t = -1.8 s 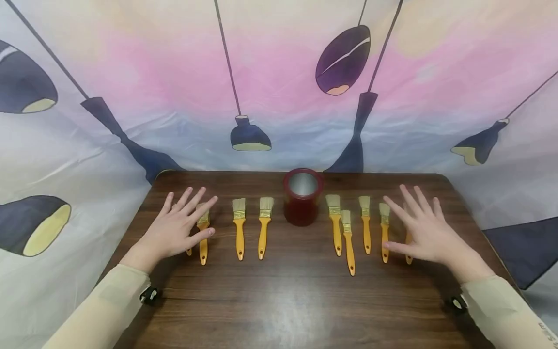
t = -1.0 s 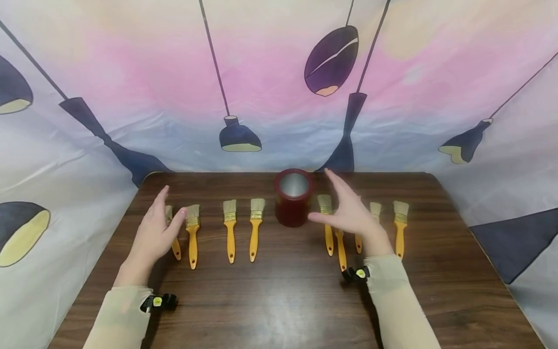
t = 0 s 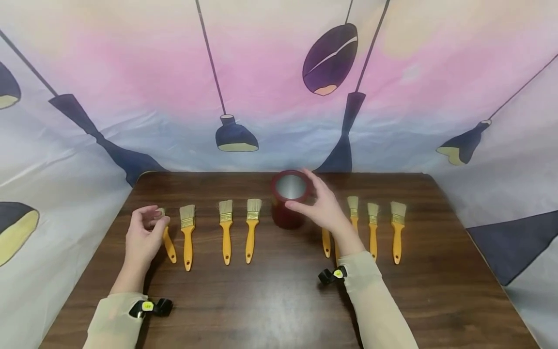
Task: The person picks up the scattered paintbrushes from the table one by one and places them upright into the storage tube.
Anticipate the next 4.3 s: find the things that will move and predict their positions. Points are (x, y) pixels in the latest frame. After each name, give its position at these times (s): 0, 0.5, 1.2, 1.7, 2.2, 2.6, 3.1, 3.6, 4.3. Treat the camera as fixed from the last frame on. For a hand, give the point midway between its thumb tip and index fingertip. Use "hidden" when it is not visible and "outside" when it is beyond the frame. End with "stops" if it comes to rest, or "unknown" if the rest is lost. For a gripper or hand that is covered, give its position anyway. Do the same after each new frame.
narrow yellow-handled paintbrush: (167, 237) (156, 237) (152, 233) (163, 216) (212, 187) (246, 171) (266, 169) (283, 185) (292, 195)
left hand: (152, 212) (149, 219) (150, 229) (165, 214) (211, 181) (242, 169) (260, 168) (275, 183) (274, 181)

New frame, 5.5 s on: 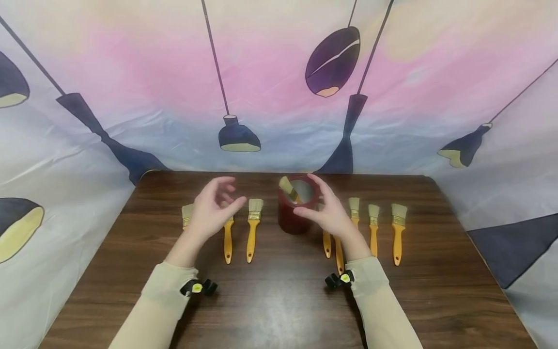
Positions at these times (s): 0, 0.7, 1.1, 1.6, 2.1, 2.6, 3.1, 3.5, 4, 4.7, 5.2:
wide yellow-handled paintbrush: (187, 218) (187, 218) (186, 235) (183, 235) (181, 227) (179, 224) (186, 212) (200, 205) (231, 175) (276, 173) (282, 182)
left hand: (233, 190) (182, 219) (180, 224) (178, 225) (175, 225) (175, 221) (180, 212) (194, 200) (226, 172) (267, 169) (272, 179)

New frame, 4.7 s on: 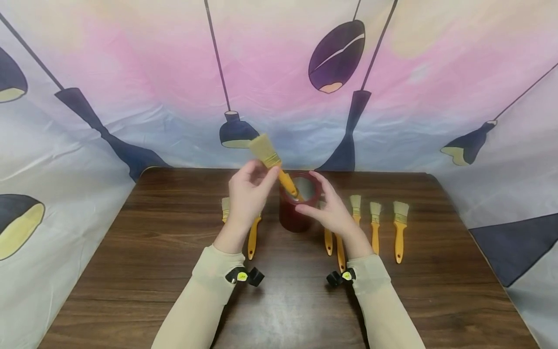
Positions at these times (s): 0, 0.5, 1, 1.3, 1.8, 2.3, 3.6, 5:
wide yellow-handled paintbrush: (278, 171) (284, 179) (287, 185) (287, 185) (298, 188) stops
yellow-handled paintbrush: (226, 211) (226, 211) (226, 211) (226, 211) (226, 211) (226, 211) (227, 226) (218, 222)
left hand: (269, 166) (274, 177) (277, 181) (278, 177) (277, 178) (273, 180) (218, 216) (215, 219)

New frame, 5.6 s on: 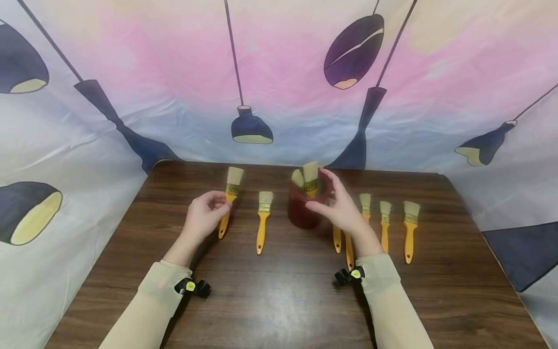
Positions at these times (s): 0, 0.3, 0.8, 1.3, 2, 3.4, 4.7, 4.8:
yellow-handled paintbrush: (229, 202) (229, 199) (230, 196) (243, 173) (302, 160) (318, 187) stops
left hand: (221, 202) (220, 200) (222, 196) (238, 174) (295, 156) (302, 174) (250, 198) (250, 200)

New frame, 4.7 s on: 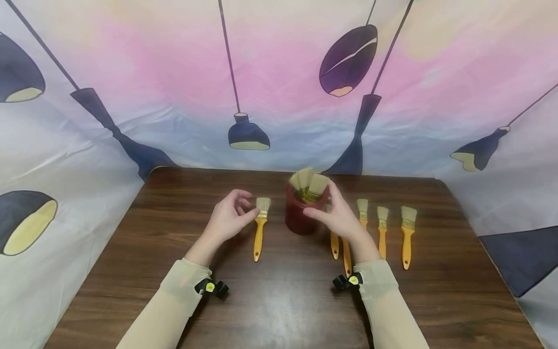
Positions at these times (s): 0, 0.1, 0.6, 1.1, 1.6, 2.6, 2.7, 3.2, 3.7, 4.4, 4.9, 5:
yellow-handled paintbrush: (261, 228) (261, 228) (261, 229) (255, 221) (252, 222) (259, 183) (264, 177) (293, 175) (296, 188) (300, 192) stops
left hand: (247, 204) (247, 206) (250, 216) (247, 223) (245, 223) (250, 184) (256, 173) (283, 175) (284, 186) (286, 191) stops

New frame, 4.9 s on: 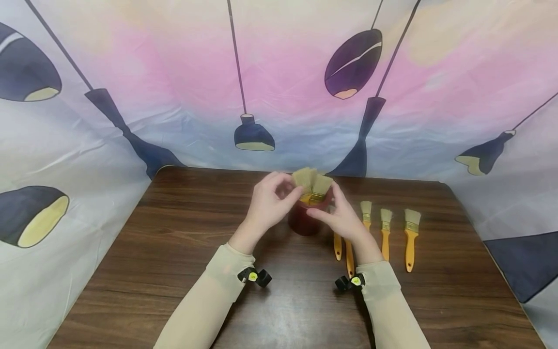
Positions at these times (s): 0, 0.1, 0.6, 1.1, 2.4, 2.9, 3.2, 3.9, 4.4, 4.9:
yellow-handled paintbrush: (306, 191) (306, 191) (304, 194) (295, 192) stops
wide yellow-handled paintbrush: (411, 238) (411, 238) (411, 238) (411, 238) (411, 238) (414, 238) (415, 236) (400, 206) (362, 171) (330, 162)
right hand: (307, 196) (307, 196) (307, 195) (307, 194) (405, 222) (409, 233) (408, 233) (393, 204) (353, 172) (318, 163)

